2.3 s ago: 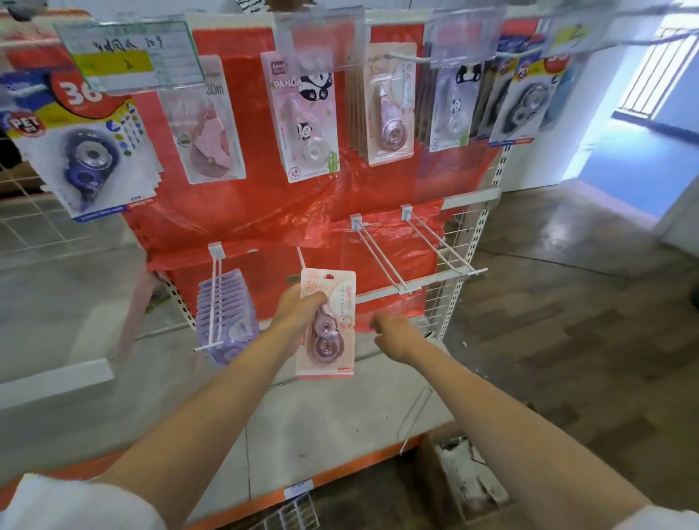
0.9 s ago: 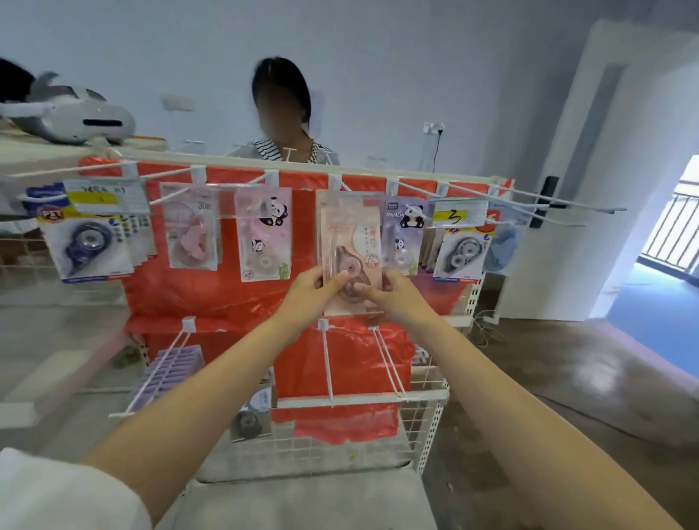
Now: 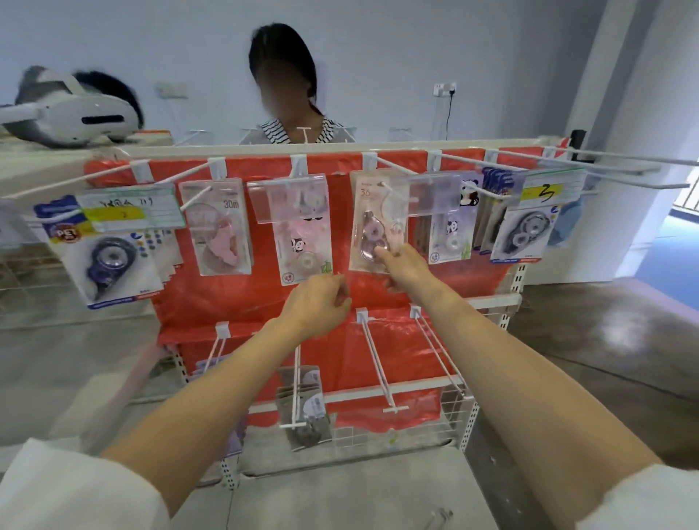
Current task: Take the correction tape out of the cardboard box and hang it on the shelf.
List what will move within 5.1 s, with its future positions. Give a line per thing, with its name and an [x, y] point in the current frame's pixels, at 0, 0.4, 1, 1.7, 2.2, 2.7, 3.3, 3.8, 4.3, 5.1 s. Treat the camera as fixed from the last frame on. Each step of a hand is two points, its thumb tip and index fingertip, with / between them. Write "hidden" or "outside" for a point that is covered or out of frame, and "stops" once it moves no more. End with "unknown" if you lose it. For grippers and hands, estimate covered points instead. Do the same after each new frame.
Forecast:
white correction tape pack marked 36: hidden hidden hidden hidden hidden outside outside outside [534, 510] [502, 382]
white correction tape pack marked 36: hidden hidden hidden hidden hidden hidden outside outside [532, 511] [460, 377]
left hand: [346, 295]/[344, 294] [368, 317]/[366, 311] [563, 446]/[555, 436] outside outside outside outside outside [529, 498]/[520, 464] [476, 373]/[452, 380]
right hand: [374, 246]/[377, 255] [388, 269]/[405, 271] [583, 423]/[597, 418] outside outside outside outside outside [569, 517]/[552, 497] [495, 392]/[497, 371]

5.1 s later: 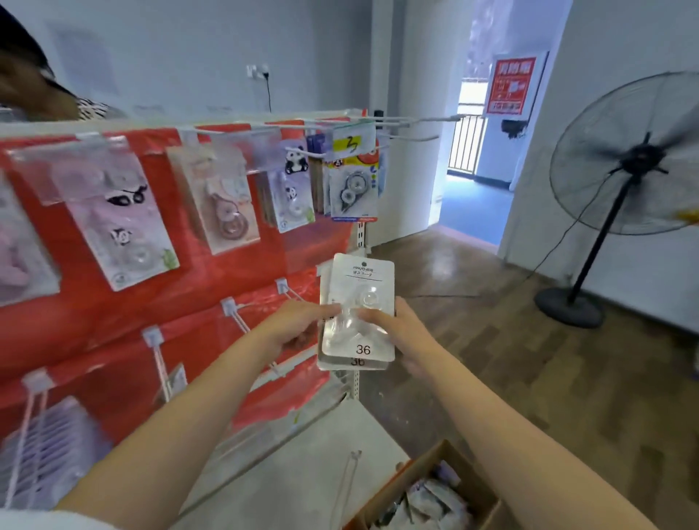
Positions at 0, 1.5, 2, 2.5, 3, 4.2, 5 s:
white correction tape pack marked 36: [359, 308] [272, 340] [316, 389] [402, 408] [319, 439] [295, 408] [277, 384]
white correction tape pack marked 36: [328, 317] [186, 365] [219, 425] [321, 428] [233, 481] [223, 388] [239, 359]
left hand: [339, 309]/[322, 322] [182, 371]/[159, 360] [208, 449]/[186, 378] [318, 460]/[317, 389] [228, 526]/[225, 441] [212, 412]/[208, 378] [229, 391]/[208, 337]
right hand: [355, 317]/[354, 303] [270, 347]/[274, 330] [313, 396]/[307, 374] [398, 417]/[386, 381] [324, 440]/[326, 415] [297, 416]/[300, 399] [319, 376]/[309, 366]

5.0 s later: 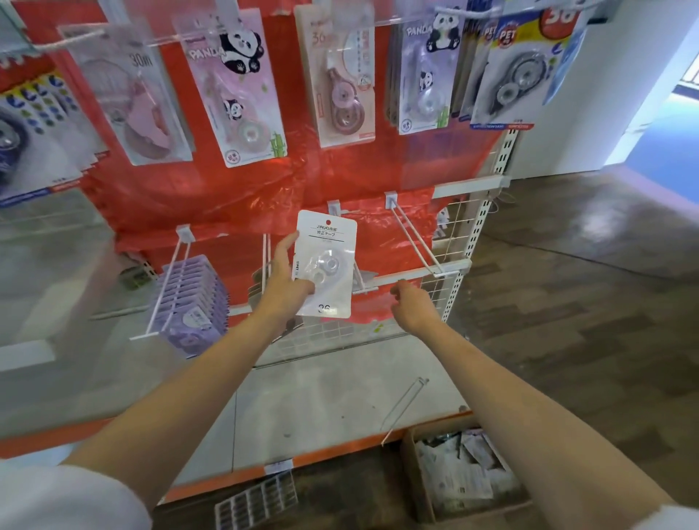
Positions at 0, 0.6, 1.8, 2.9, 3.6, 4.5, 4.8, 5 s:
white correction tape pack marked 36: [356, 299] [346, 276] [346, 276] hidden hidden hidden hidden hidden
white correction tape pack marked 36: [324, 264] [410, 287] [364, 294] hidden hidden hidden hidden hidden
olive-grey correction tape pack: hidden hidden hidden hidden hidden [470, 434] [477, 395] [474, 379]
white correction tape pack marked 36: hidden hidden hidden hidden hidden [514, 443] [525, 405] [525, 395]
left hand: [310, 292]/[301, 235] [378, 313]/[380, 284] [330, 340]/[335, 324] [485, 435]/[485, 431] [445, 460]/[443, 458] [464, 418]/[458, 416] [467, 390]/[465, 384] [464, 375]/[463, 367]
right hand: [402, 305]/[395, 292] [410, 303]/[411, 290] [365, 307]/[384, 303] [546, 473]/[551, 469] [486, 472]/[495, 473] [528, 448]/[529, 443] [543, 411]/[540, 405] [546, 407]/[542, 403]

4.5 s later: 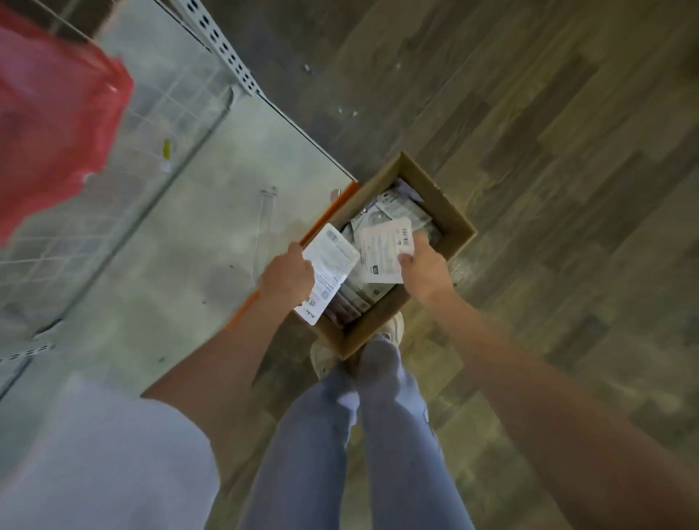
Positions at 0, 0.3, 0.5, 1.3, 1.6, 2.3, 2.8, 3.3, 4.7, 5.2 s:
olive-grey correction tape pack: [325, 272] [272, 253] [207, 267] hidden hidden hidden hidden hidden outside outside
white correction tape pack marked 36: [386, 251] [358, 224] [323, 242] hidden hidden hidden hidden hidden hidden hidden
left hand: [305, 258]/[300, 254] [243, 262]/[245, 242] [176, 279]/[177, 246] unknown
right hand: [405, 252]/[408, 235] [393, 221]/[389, 201] [376, 248]/[372, 230] unknown

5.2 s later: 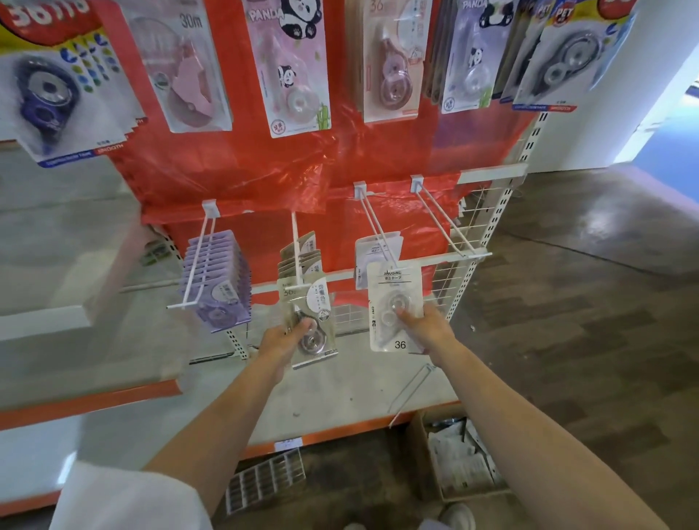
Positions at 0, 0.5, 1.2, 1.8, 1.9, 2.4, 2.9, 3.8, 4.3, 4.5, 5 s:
olive-grey correction tape pack: [308, 320] [306, 301] [309, 275] [303, 275] stops
white correction tape pack marked 36: [395, 307] [390, 289] [381, 267] [373, 261] stops
white correction tape pack marked 36: hidden hidden hidden hidden hidden hidden hidden [469, 459] [518, 432] [525, 423] [515, 393]
left hand: [313, 320]/[306, 330] [307, 320]/[307, 321] [313, 291]/[311, 300] [356, 331]/[350, 338] [382, 338]/[373, 337] [477, 397]/[468, 391] [498, 433]/[493, 431] [459, 444]/[458, 438] [497, 412]/[494, 412] [518, 399]/[507, 402] [530, 381]/[521, 378]
right hand: [393, 304]/[403, 311] [395, 299]/[402, 300] [384, 279]/[396, 284] [413, 298]/[424, 294] [431, 311]/[439, 305] [541, 394]/[546, 394] [539, 455]/[541, 453] [489, 463]/[482, 459] [542, 431]/[539, 428] [546, 412]/[545, 410] [537, 365]/[536, 377]

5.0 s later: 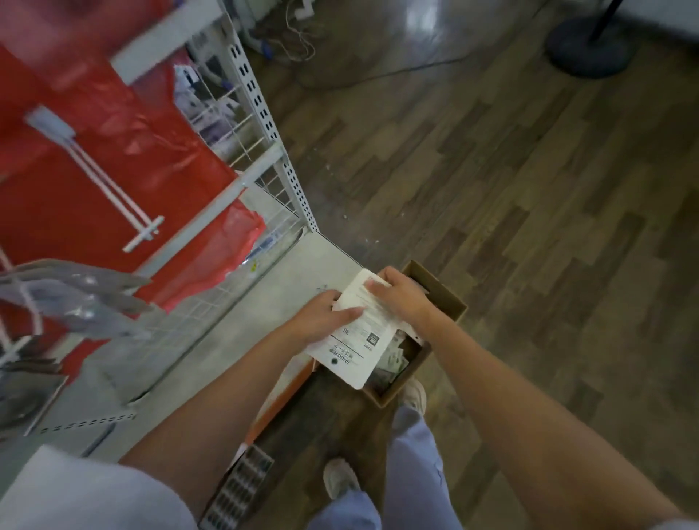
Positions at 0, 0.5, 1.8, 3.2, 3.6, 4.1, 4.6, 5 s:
blue correction tape pack: hidden hidden outside outside [5, 526] outside outside outside
white correction tape pack marked 36: [358, 329] [267, 326] outside [10, 417] [48, 374] outside hidden hidden
left hand: [363, 309]/[358, 305] [189, 340]/[246, 285] outside outside outside outside outside outside
right hand: [367, 279]/[374, 290] [301, 282]/[297, 290] [43, 374]/[19, 372] [136, 366]/[137, 364] [171, 354]/[179, 343] [71, 338]/[85, 350] outside outside

